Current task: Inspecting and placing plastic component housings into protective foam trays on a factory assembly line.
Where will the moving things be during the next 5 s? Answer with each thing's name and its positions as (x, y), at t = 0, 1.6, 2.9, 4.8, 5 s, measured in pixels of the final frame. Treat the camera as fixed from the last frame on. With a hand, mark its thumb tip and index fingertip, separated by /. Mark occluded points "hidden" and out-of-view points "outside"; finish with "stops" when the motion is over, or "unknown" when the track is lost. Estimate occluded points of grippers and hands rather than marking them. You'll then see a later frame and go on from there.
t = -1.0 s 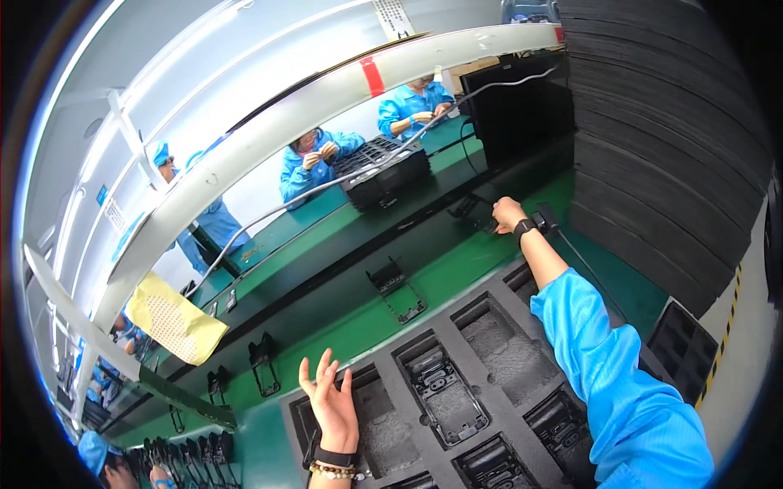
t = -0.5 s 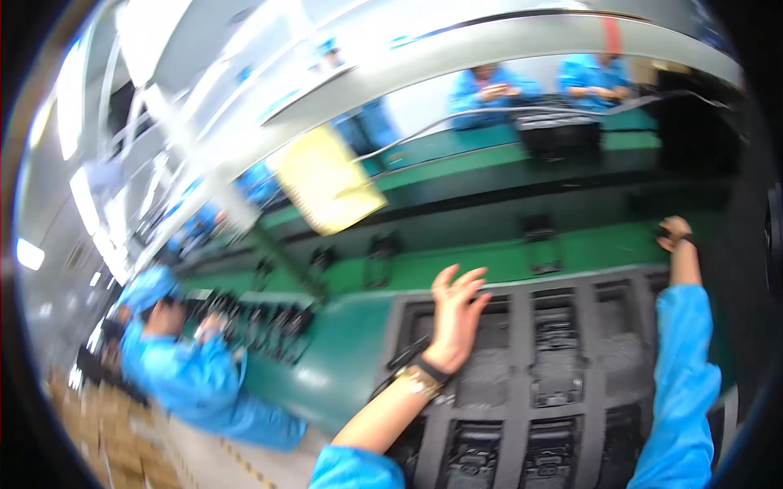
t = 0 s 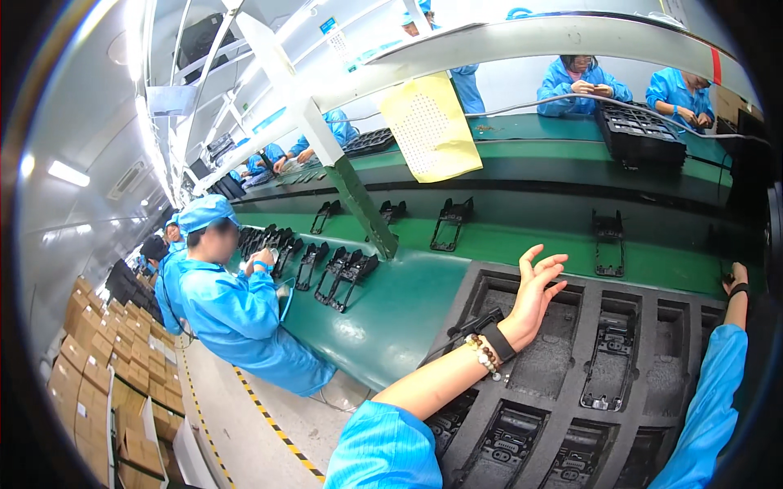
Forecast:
black plastic component housing: (727, 259) (681, 248) stops
left hand: (564, 264)/(551, 243) (584, 297)/(594, 294) (584, 297)/(593, 294) unknown
right hand: (745, 262)/(742, 266) (712, 238)/(712, 241) unknown

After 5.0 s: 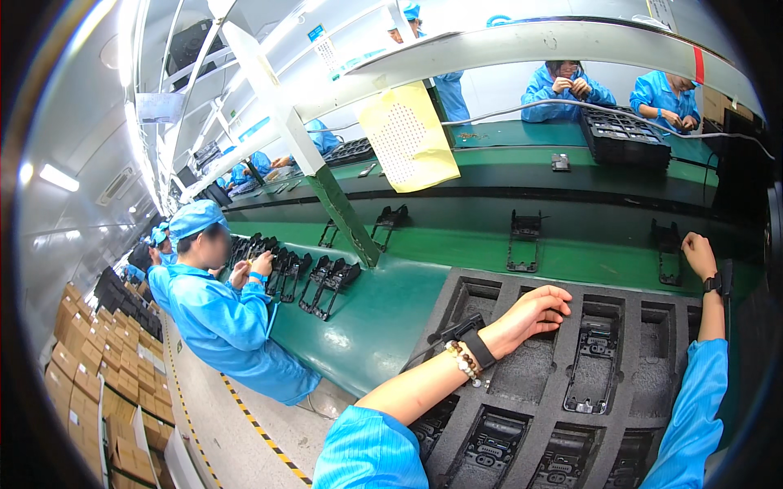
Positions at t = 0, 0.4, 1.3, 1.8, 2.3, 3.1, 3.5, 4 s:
left hand: (560, 301)/(569, 298) (560, 301)/(569, 298) (561, 301)/(570, 298) (558, 300)/(567, 298) (553, 303)/(562, 300) (548, 300)/(555, 298) (548, 301)/(556, 298) (542, 289)/(548, 279)
right hand: (687, 243)/(687, 245) (686, 244)/(686, 246) (687, 244)/(688, 246) (685, 245)/(685, 246) (683, 247)/(681, 246) (650, 260)/(648, 263) (679, 255)/(678, 256) (657, 243)/(657, 239)

